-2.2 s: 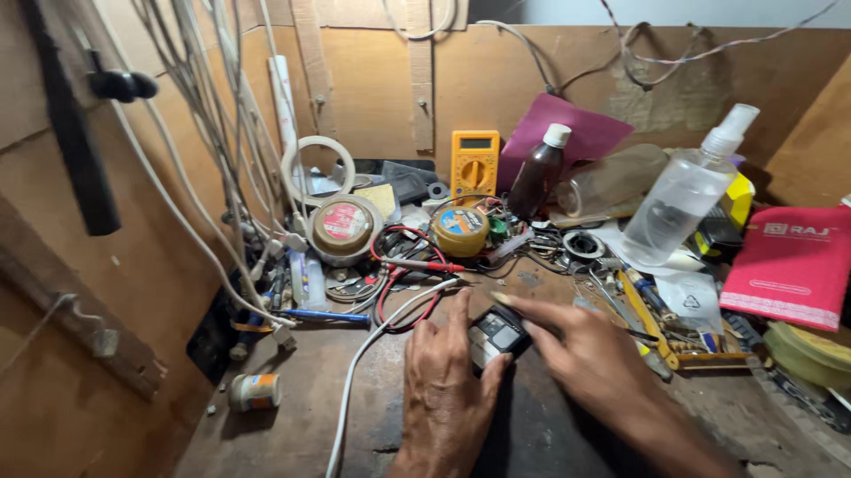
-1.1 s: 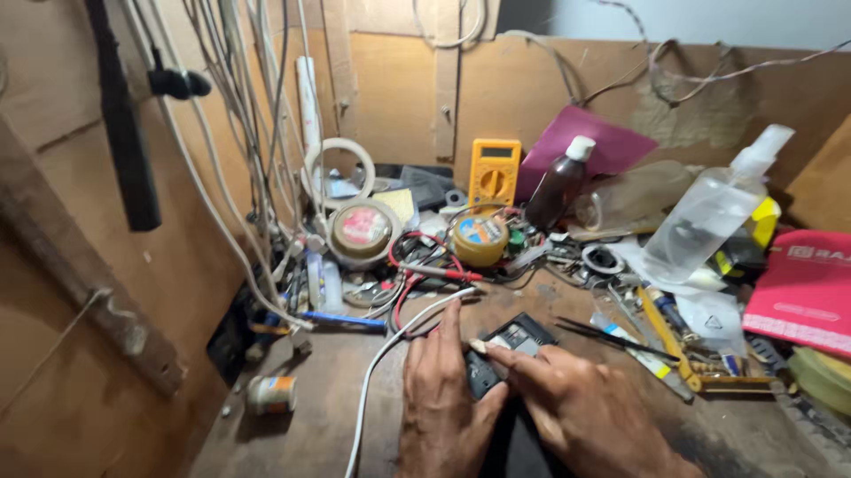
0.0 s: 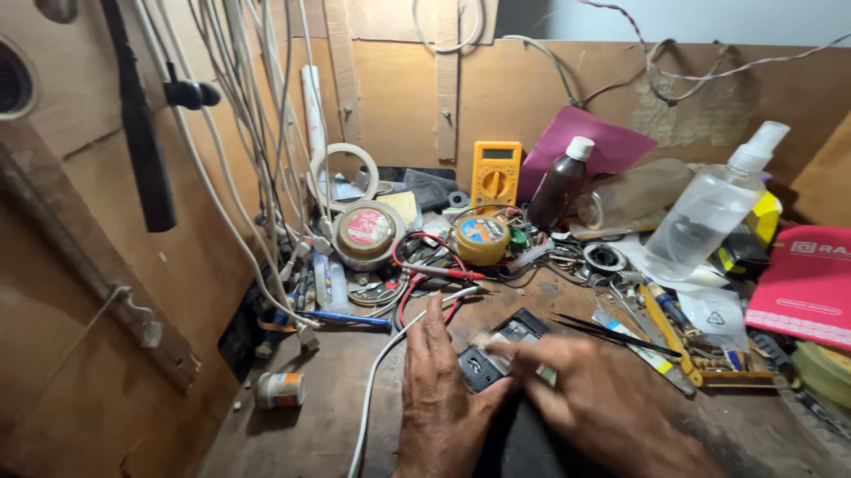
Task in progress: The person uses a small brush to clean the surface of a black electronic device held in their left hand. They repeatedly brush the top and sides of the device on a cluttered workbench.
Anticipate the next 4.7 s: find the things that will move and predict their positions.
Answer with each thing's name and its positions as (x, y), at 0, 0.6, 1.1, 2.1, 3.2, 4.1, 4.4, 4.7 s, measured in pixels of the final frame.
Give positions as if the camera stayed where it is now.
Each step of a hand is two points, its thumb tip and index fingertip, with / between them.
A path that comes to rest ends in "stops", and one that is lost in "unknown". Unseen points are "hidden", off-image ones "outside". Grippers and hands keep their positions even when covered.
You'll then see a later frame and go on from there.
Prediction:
black mobile phone without back cover: (503, 349) (504, 354) (514, 345) (521, 349) (511, 367) (518, 361) (518, 361) (525, 362)
small cream brush with green handle: (532, 366) (544, 338) (581, 339) (567, 394) (561, 359) (519, 392) (528, 380) (515, 378)
left hand: (507, 381)/(429, 288) (518, 385)/(447, 294) (516, 380)/(452, 294) (519, 382)/(462, 296) (518, 406)/(452, 307) (497, 397)/(440, 303) (510, 400)/(442, 305) (507, 394)/(441, 300)
right hand: (520, 369)/(490, 329) (541, 347)/(521, 309) (572, 347)/(560, 315) (580, 401)/(553, 351) (547, 381)/(534, 339) (509, 404)/(480, 371) (510, 394)/(495, 356) (509, 386)/(496, 351)

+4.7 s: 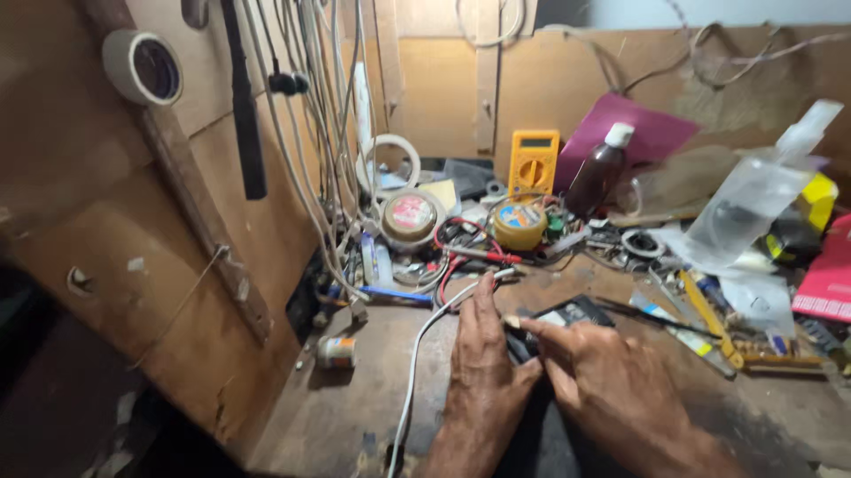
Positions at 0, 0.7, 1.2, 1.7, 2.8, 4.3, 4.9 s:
black mobile phone without back cover: (558, 328) (553, 324) (551, 322) (556, 326) (575, 312) (533, 301) (534, 298)
small cream brush with green handle: (548, 344) (554, 340) (560, 364) (555, 360) (658, 351) (609, 375) (588, 351)
left hand: (541, 358)/(481, 270) (542, 361)/(478, 272) (530, 363)/(476, 275) (541, 364)/(489, 271) (570, 340)/(542, 311) (536, 307)/(542, 282) (539, 305)/(551, 287)
right hand: (543, 350)/(530, 320) (552, 350)/(530, 318) (551, 374)/(532, 359) (553, 381)/(523, 349) (651, 354)/(652, 329) (588, 356)/(575, 301) (579, 349)/(570, 311)

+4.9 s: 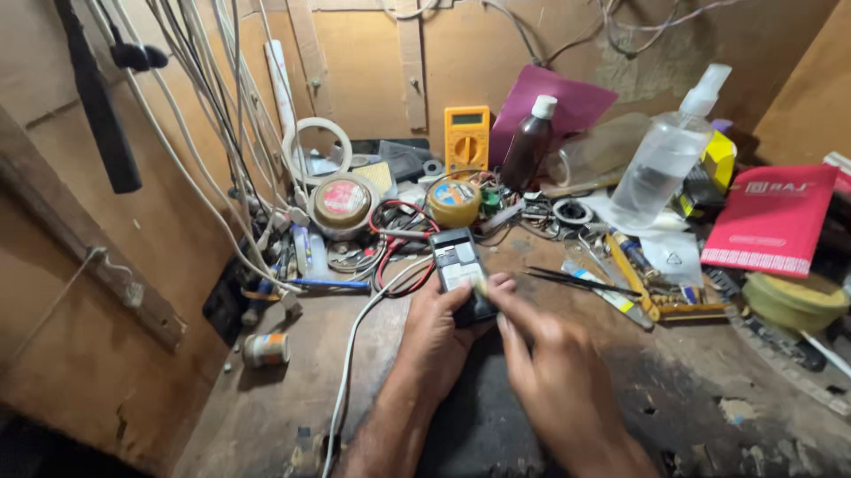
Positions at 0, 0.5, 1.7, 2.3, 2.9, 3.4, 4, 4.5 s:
black mobile phone without back cover: (463, 276) (470, 274) (463, 283) (467, 287) (467, 288) (470, 293) (492, 291) (492, 289)
small cream brush with green handle: (509, 323) (537, 344) (574, 262) (598, 217) hidden hidden (630, 242) (630, 242)
flat metal pry tool with blue, white and yellow label: (608, 292) (608, 292) (608, 292) (608, 292) (608, 292) (594, 289) (545, 291) (542, 285)
black tweezers: (582, 281) (582, 281) (574, 273) (595, 251) (607, 256) stops
left hand: (467, 283)/(479, 264) (469, 289)/(477, 260) (459, 278)/(456, 265) (459, 283)/(447, 262) (460, 278)/(449, 257) (465, 285)/(455, 259) (485, 279)/(472, 251) (486, 279)/(463, 235)
right hand: (501, 321)/(491, 285) (525, 345)/(521, 302) (562, 283)/(582, 270) (599, 245)/(618, 242) (616, 233)/(637, 215) (565, 278)/(591, 278) (527, 272)/(523, 261) (514, 272)/(522, 263)

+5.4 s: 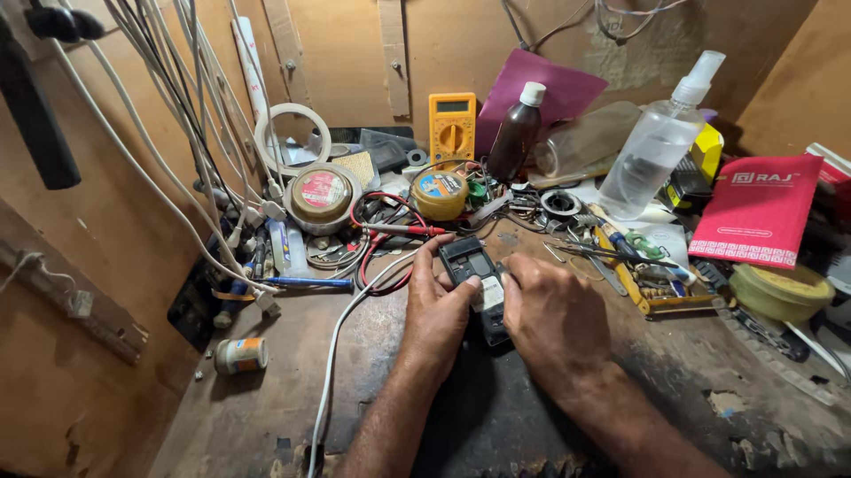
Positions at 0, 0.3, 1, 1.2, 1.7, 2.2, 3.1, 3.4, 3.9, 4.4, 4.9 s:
left hand: (477, 281)/(454, 235) (475, 284)/(451, 235) (474, 285)/(449, 241) (474, 285)/(452, 239) (476, 285)/(452, 238) (475, 284)/(454, 242) (474, 286)/(458, 242) (474, 286)/(458, 242) (473, 280)/(465, 253) stops
right hand: (505, 280)/(509, 272) (508, 272)/(508, 278) (502, 290)/(505, 279) (503, 280)/(507, 270) (511, 264)/(509, 259) (500, 264)/(503, 250) (498, 257)/(500, 260) (506, 260)/(504, 261) (511, 282)/(517, 279) (508, 280)/(510, 270) (500, 272)/(503, 270)

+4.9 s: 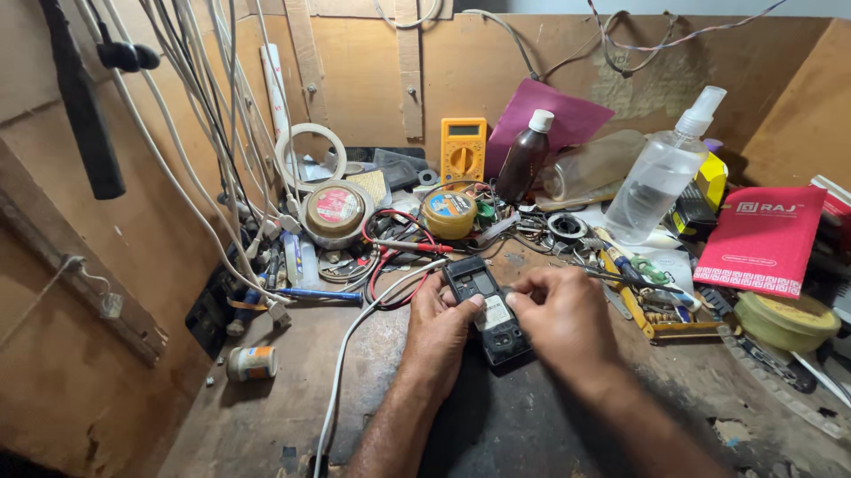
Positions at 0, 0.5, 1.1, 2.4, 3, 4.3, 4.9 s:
flat metal pry tool with blue, white and yellow label: hidden hidden (548, 328) (554, 346) (531, 339) (524, 304) (526, 311)
left hand: (478, 301)/(470, 272) (479, 302)/(473, 274) (482, 299)/(478, 271) (470, 291)/(470, 266) (429, 269)/(455, 253) (441, 271)/(457, 244) (450, 273)/(467, 248)
right hand: (508, 293)/(510, 290) (513, 293)/(520, 295) (522, 301)/(520, 303) (531, 313)/(528, 314) (469, 342)/(517, 299) (490, 299)/(505, 294) (499, 306)/(523, 301)

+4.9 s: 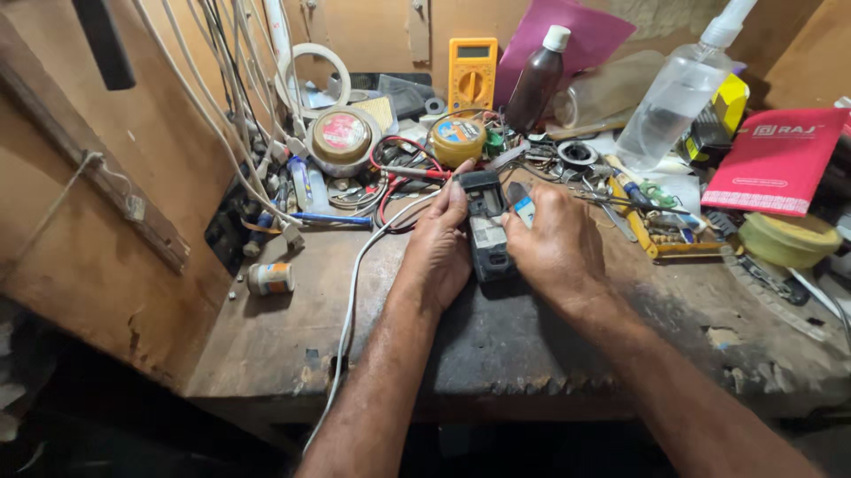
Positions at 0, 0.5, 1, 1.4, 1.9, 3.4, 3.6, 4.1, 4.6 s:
black mobile phone without back cover: (488, 228) (509, 272) (486, 219) (494, 210) (499, 211) (499, 225) (500, 220) stops
flat metal pry tool with blue, white and yellow label: (531, 222) (581, 228) (563, 257) (545, 235) (563, 215) (553, 239) (554, 226) (547, 256) (549, 252)
left hand: (457, 184)/(475, 161) (509, 201)/(514, 241) (420, 164)/(462, 172) (423, 136)/(483, 154) (444, 162)/(490, 163) (451, 171)/(487, 161) (454, 172)/(488, 161) (450, 170)/(481, 156) (449, 169)/(480, 155)
right hand: (504, 216)/(528, 212) (540, 221)/(551, 239) (531, 216)/(533, 240) (514, 221)/(532, 234) (549, 196)/(546, 185) (531, 205)/(526, 207) (529, 204)/(532, 195) (500, 276)/(515, 235) (502, 269)/(511, 233)

